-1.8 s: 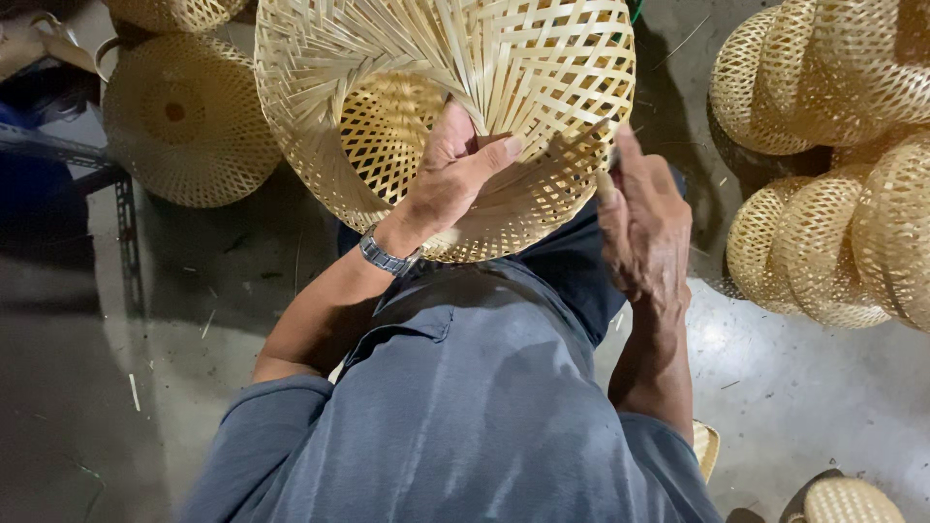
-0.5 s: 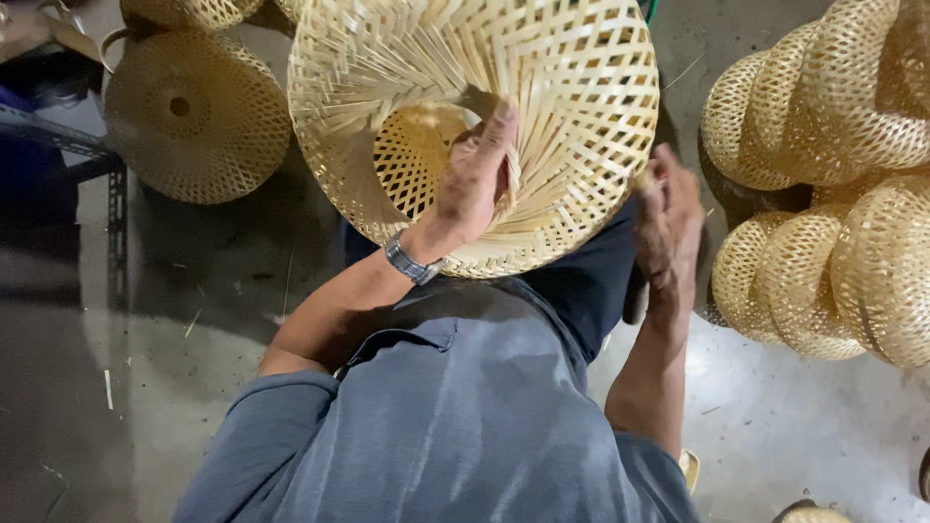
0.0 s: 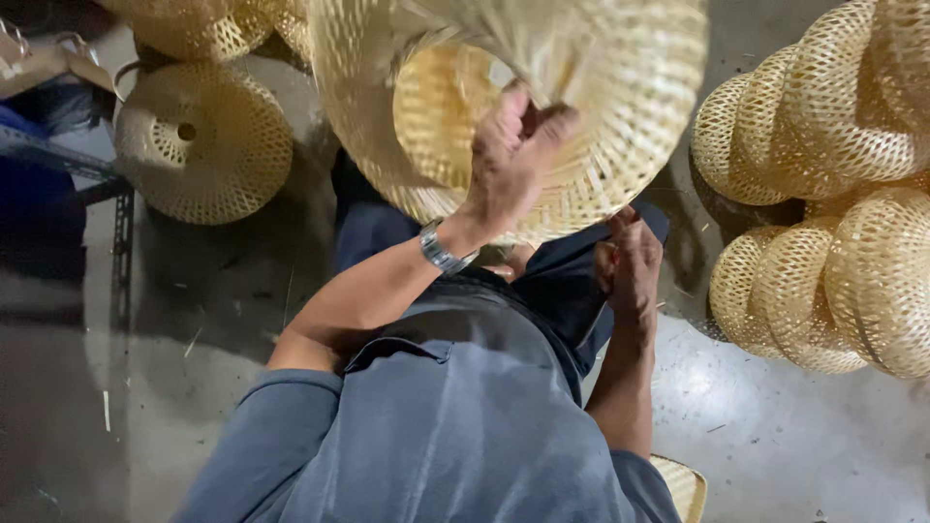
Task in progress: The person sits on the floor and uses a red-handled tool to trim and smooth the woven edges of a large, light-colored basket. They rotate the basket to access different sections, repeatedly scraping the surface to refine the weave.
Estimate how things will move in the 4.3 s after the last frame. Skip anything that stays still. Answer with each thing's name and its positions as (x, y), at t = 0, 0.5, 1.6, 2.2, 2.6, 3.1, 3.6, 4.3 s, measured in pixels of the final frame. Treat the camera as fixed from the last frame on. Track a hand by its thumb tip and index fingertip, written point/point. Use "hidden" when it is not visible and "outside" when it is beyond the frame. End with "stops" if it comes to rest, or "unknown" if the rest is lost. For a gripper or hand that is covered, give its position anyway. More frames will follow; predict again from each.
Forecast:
large round woven bamboo basket: (506, 84) (478, 88) (432, 104) (446, 108) (450, 109) (448, 123) (453, 120) (517, 109)
red-handled knife: (603, 283) (579, 286) (567, 200) (617, 234) (641, 250) (586, 227) (575, 237) (543, 277)
left hand: (572, 117)/(541, 113) (576, 130)/(563, 88) (508, 189)/(513, 130) (506, 190)/(516, 157) (515, 191)/(506, 162) (482, 226)/(475, 194) (472, 90)/(469, 106) (563, 77)/(539, 96)
right hand: (634, 222)/(603, 214) (601, 226)/(567, 227) (534, 203)/(593, 121) (547, 192)/(550, 141) (682, 145)/(691, 128) (568, 195)/(564, 170) (559, 214)/(559, 184) (568, 214)/(557, 218)

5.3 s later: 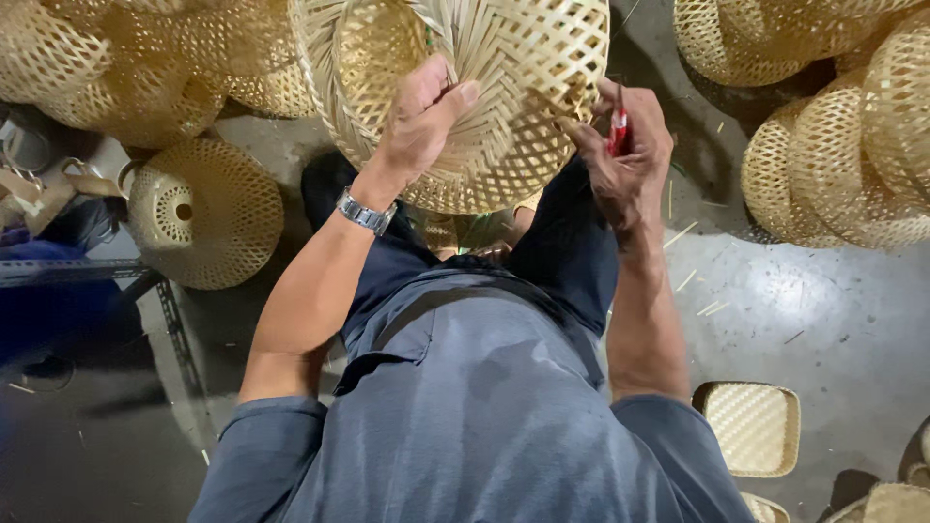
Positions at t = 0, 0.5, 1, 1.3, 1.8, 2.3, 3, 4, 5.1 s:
large round woven bamboo basket: (453, 80) (448, 71) (460, 67) (473, 68) (455, 88) (461, 105) (473, 103) (445, 108) (401, 130)
red-handled knife: (618, 142) (611, 136) (589, 211) (564, 217) (592, 163) (598, 158) (622, 135) (626, 132) (565, 145)
left hand: (475, 84)/(466, 87) (468, 104)/(476, 90) (370, 50)/(403, 59) (308, 87)/(355, 64) (272, 112)/(288, 80) (276, 104)/(300, 77) (290, 125)/(319, 82) (264, 132)/(302, 99) (324, 203)/(276, 174)
right hand: (569, 127)/(601, 84) (555, 126)/(587, 99) (601, 127)/(577, 145) (601, 117)/(565, 120) (604, 97)/(601, 117) (602, 82)/(592, 94) (622, 76)/(620, 90) (607, 75)/(601, 81) (526, 132)/(541, 69)

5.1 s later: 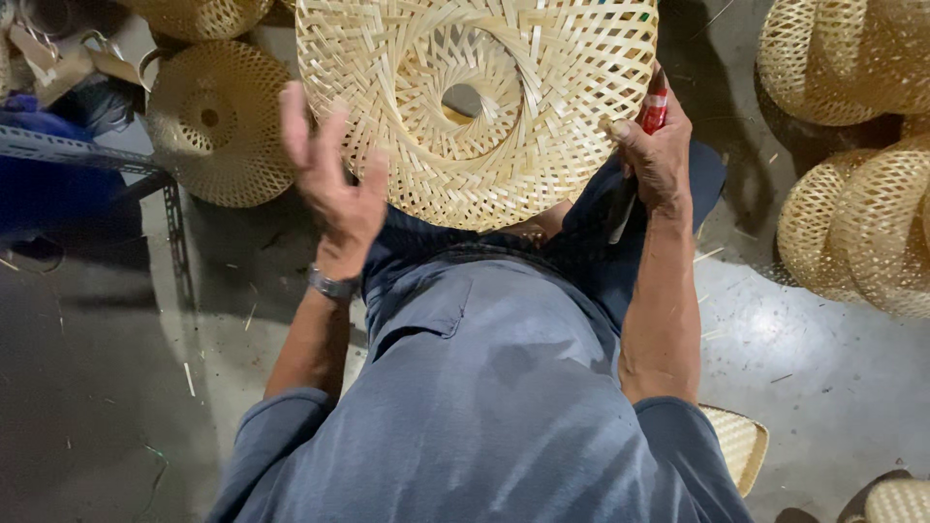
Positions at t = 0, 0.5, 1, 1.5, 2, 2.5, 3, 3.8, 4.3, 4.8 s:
large round woven bamboo basket: (477, 87) (472, 87) (449, 81) (438, 70) (431, 72) (432, 73) (432, 74) (465, 68) (451, 63) (504, 61)
red-handled knife: (644, 145) (642, 150) (618, 209) (576, 185) (577, 185) (578, 175) (595, 203) (618, 243) (590, 168) (633, 214)
left hand: (383, 146)/(340, 102) (509, 195)/(462, 129) (526, 169)/(463, 120) (536, 158)/(464, 114) (524, 163)/(465, 114) (533, 158)/(462, 126) (485, 153)/(463, 125) (521, 119)/(446, 81) (525, 130)/(449, 93) (478, 118)/(424, 48)
right hand: (611, 121)/(639, 58) (608, 130)/(639, 63) (622, 148)/(626, 121) (558, 157)/(620, 100) (561, 155)/(617, 97) (564, 156)/(606, 90) (572, 150)/(595, 109) (636, 146)/(660, 108) (571, 137)/(624, 81) (681, 124)/(644, 138)

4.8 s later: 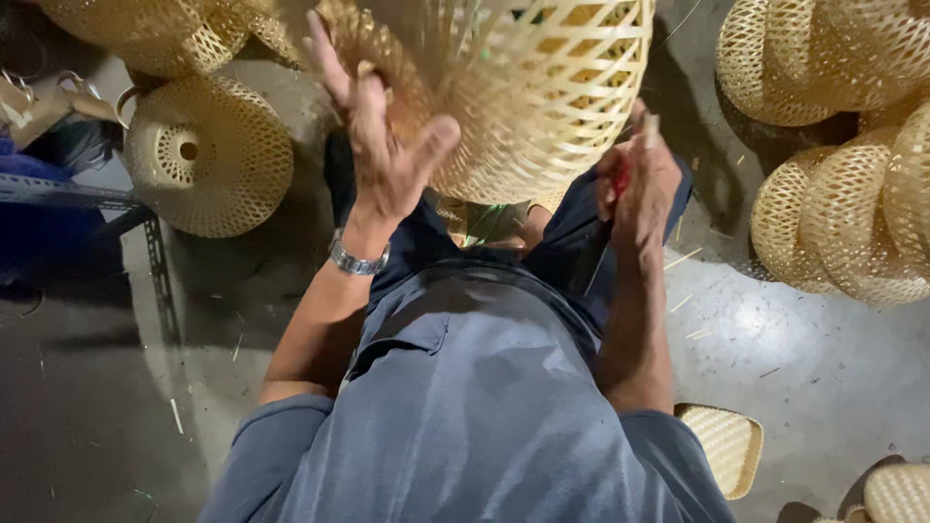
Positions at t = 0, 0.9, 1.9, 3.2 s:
large round woven bamboo basket: (472, 73) (470, 85) (454, 98) (441, 64)
red-handled knife: (610, 211) (615, 176) (600, 171) (579, 228)
left hand: (451, 128)/(394, 65) (469, 102)/(413, 86) (460, 95)/(398, 80) (472, 93)/(397, 59)
right hand: (648, 122)/(615, 137) (568, 157)/(589, 134) (573, 167)/(571, 121) (572, 181)/(561, 177)

